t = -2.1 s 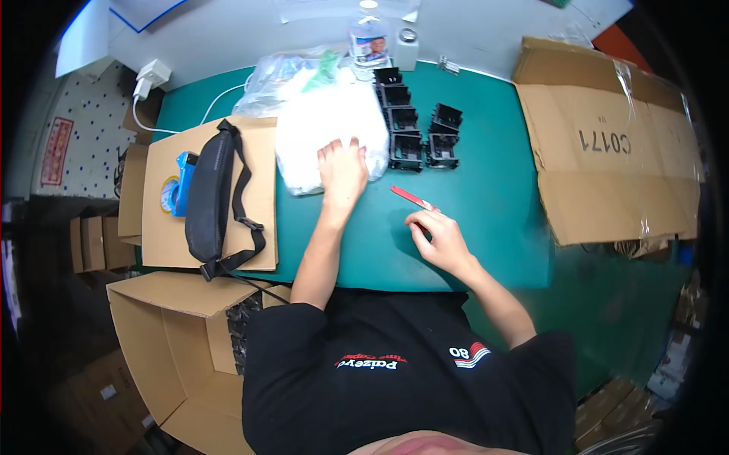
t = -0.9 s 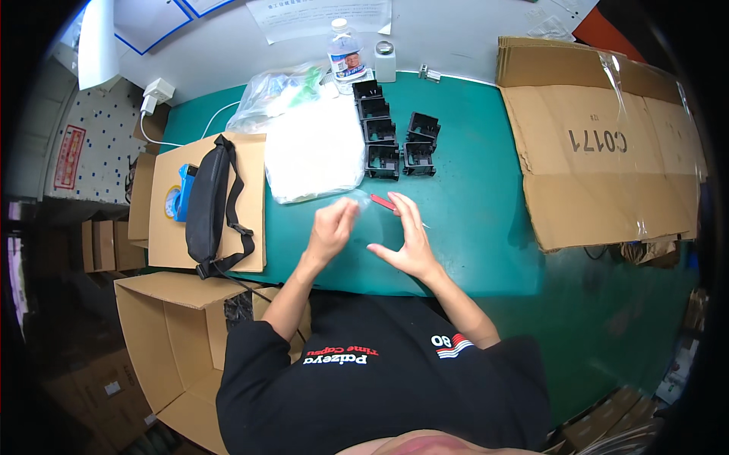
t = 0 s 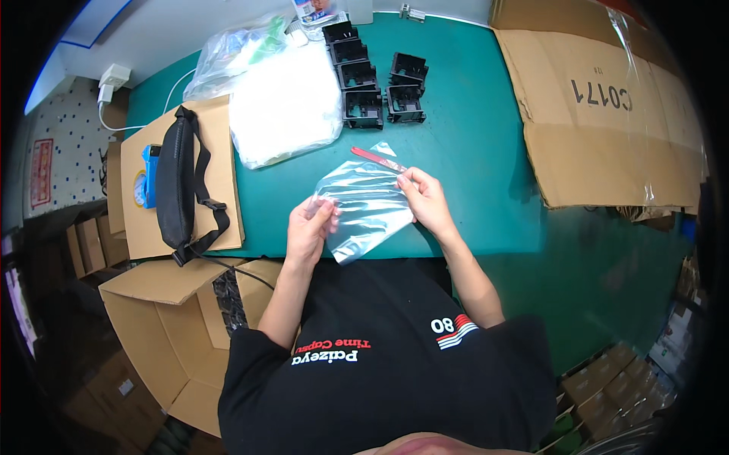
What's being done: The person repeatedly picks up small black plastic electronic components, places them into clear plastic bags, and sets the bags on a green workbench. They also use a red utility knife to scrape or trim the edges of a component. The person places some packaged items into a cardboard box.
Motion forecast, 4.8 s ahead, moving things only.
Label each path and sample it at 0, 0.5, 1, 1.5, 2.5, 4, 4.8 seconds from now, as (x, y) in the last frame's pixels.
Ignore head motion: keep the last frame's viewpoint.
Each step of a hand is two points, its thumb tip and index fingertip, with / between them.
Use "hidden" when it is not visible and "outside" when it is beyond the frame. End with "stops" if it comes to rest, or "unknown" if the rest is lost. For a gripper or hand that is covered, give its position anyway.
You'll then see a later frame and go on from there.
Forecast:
black plastic component: (406, 104) (406, 104) (406, 104) (406, 104) (408, 193) (435, 171) (475, 153)
clear plastic bag: (364, 205) (363, 221) (377, 199) (393, 198) (422, 170) (429, 167) (476, 148)
left hand: (329, 201)/(332, 200) (372, 204)/(352, 208) (343, 197)/(339, 206) (378, 181)/(375, 169) (390, 204)/(404, 178) (396, 188)/(395, 171) (306, 120)/(299, 104)
right hand: (396, 184)/(396, 185) (367, 217)/(374, 220) (403, 198)/(404, 192) (404, 194)/(399, 169) (440, 171)/(423, 157) (441, 175)/(447, 176) (501, 154)/(514, 141)

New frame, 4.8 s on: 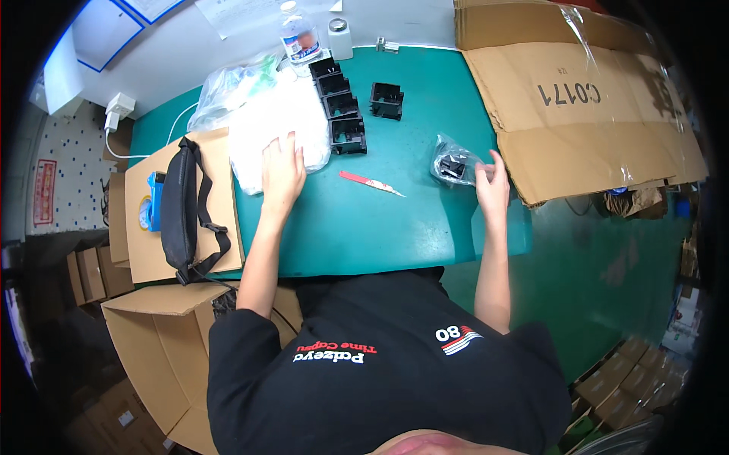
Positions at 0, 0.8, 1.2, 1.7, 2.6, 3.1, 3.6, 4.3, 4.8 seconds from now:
clear plastic bag: hidden hidden hidden (343, 225) (339, 235) (345, 244) (353, 229) (372, 224) (392, 205)
left hand: (298, 148)/(291, 134) (296, 141)/(291, 134) (297, 142)/(292, 133) (348, 207)/(344, 192) (353, 227)/(349, 231) (349, 228)/(347, 242) (339, 224)/(328, 236) (366, 220)/(362, 198) (355, 161)/(354, 152)
right hand: (478, 164)/(489, 151) (448, 171)/(452, 159) (429, 185)/(433, 175) (345, 223)/(346, 191) (347, 244)/(357, 244) (344, 248)/(357, 251) (363, 219)/(362, 201) (384, 220)/(370, 199) (413, 197)/(405, 189)

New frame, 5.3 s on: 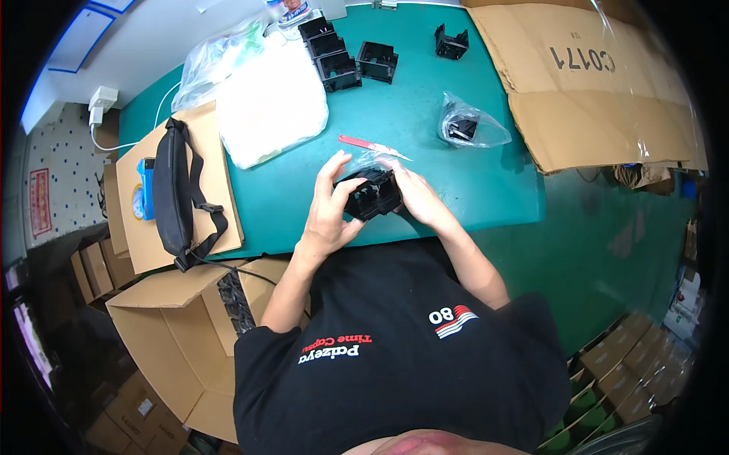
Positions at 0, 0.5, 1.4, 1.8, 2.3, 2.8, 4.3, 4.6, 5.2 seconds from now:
black plastic component: (371, 193) (361, 172) (400, 148) (427, 125) (449, 117) stops
clear plastic bag: (374, 168) (368, 155) (397, 147) (427, 127) (450, 120) stops
clear plastic bag: hidden hidden hidden hidden hidden (320, 173) (362, 205) (372, 181) (365, 182)
left hand: (363, 206)/(362, 176) (362, 187)/(348, 161) (383, 184)/(384, 168) (307, 149)/(300, 134) (291, 115)/(280, 102) (320, 163)/(320, 158) (371, 188)/(355, 195) (351, 180)/(340, 188) (354, 176)/(338, 157)
right hand: (394, 162)/(378, 156) (378, 189)/(373, 165) (417, 147)/(417, 139) (455, 137)/(456, 121) (470, 159)/(495, 143) (353, 200)/(360, 148) (369, 193)/(371, 194) (401, 164)/(402, 153) (377, 168)/(383, 170)

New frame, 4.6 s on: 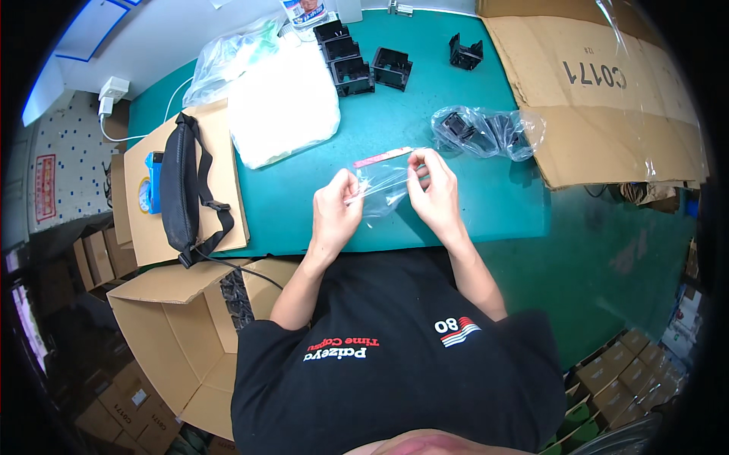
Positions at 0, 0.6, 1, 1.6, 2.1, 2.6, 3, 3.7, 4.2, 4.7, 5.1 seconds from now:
black plastic component: (392, 68) (392, 68) (392, 68) (394, 70) (417, 178) (374, 208) (371, 195) (353, 167) (387, 178) (403, 173) (411, 177)
clear plastic bag: (382, 188) (374, 189) (376, 176) (434, 186) (420, 219) (378, 175) (377, 172) (361, 150) (391, 161) (400, 178) (422, 180)
left hand: (360, 185)/(349, 193) (363, 182)/(349, 162) (339, 167)/(339, 149) (389, 78)/(396, 40) (407, 193)/(399, 156) (364, 226)/(364, 195) (372, 208)/(355, 183) (373, 171)/(334, 161) (372, 190)/(364, 173) (381, 206)/(381, 193) (393, 175)/(386, 159)
right hand: (411, 172)/(413, 162) (387, 175)/(393, 178) (402, 167)/(401, 161) (450, 179)/(444, 147) (426, 171)/(415, 157) (393, 168)/(383, 163) (399, 178)/(397, 163) (383, 194)/(390, 191) (385, 188)/(403, 181) (413, 175)/(424, 187) (455, 184)/(444, 158)

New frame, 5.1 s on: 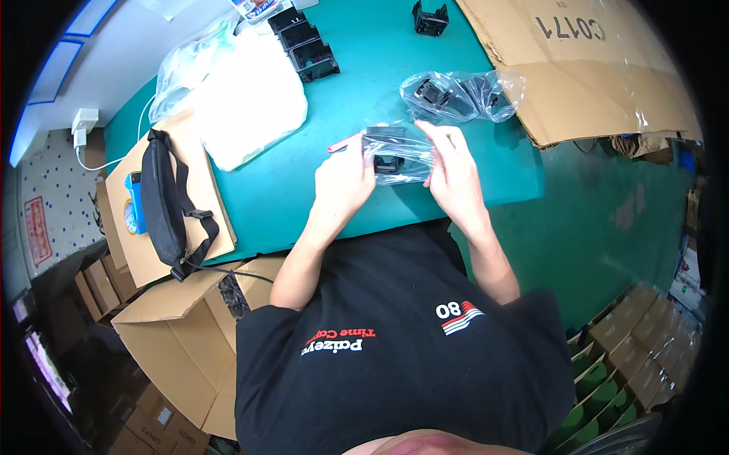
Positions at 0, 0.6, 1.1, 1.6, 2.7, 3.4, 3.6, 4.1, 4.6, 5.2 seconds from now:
black plastic component: (387, 154) (452, 142) stops
black plastic component: (314, 61) (314, 61) (314, 61) (314, 61) (314, 61) (314, 61) (314, 61) (326, 72) (352, 181) (336, 150)
clear plastic bag: (398, 156) (456, 141) stops
clear plastic bag: hidden hidden hidden (340, 208) (353, 176) (348, 168) (368, 172) (369, 155) (353, 148) (337, 136)
left hand: (371, 155)/(362, 139) (289, 109)/(277, 97) (273, 115)/(269, 106) (314, 176)/(301, 155) (342, 181)/(327, 185) (328, 159)/(319, 143) (334, 140)/(321, 99) (331, 94)/(322, 76) (340, 202)/(337, 167) (353, 160)/(315, 146)
right hand: (437, 155)/(420, 130) (498, 118)/(491, 100) (403, 156)/(403, 144) (337, 174)/(340, 176) (363, 168)/(366, 155) (363, 158)/(352, 144) (378, 159)/(362, 149) (390, 142)/(374, 139) (369, 150)/(358, 149) (355, 169)/(361, 158)

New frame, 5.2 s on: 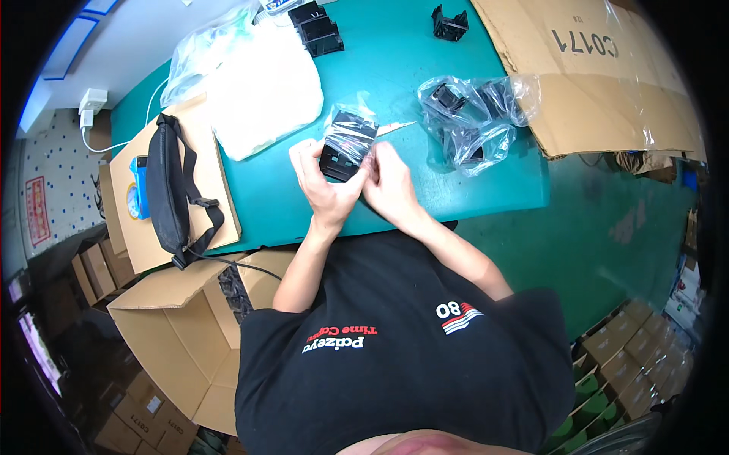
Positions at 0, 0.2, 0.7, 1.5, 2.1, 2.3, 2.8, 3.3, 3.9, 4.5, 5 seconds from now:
black plastic component: (347, 146) (352, 142) (389, 152) (440, 151) (440, 145) stops
black plastic component: (321, 36) (321, 36) (321, 36) (321, 36) (321, 36) (321, 36) (321, 36) (321, 36) (321, 36) (327, 36) (351, 165)
clear plastic bag: (350, 132) (355, 134) (386, 156) (428, 146) (440, 147) stops
clear plastic bag: hidden hidden hidden hidden (331, 205) (339, 182) (330, 200) (345, 188) (335, 175) (355, 165) hidden
left hand: (365, 157)/(329, 141) (370, 156)/(334, 134) (367, 179)/(362, 159) (286, 98)/(278, 88) (325, 169)/(316, 153) (314, 176)/(319, 167) (345, 174)/(330, 187) (317, 186)/(315, 193) (310, 168)/(306, 162) (329, 49)/(316, 32) (336, 185)/(319, 146)
right hand: (366, 166)/(373, 156) (360, 180)/(371, 167) (406, 148)/(416, 152) (431, 143)/(423, 132) (326, 181)/(327, 170) (342, 154)/(344, 160) (325, 203)/(335, 190) (358, 172)/(363, 168) (350, 157)/(352, 148) (371, 156)/(355, 140) (364, 141)/(349, 139)

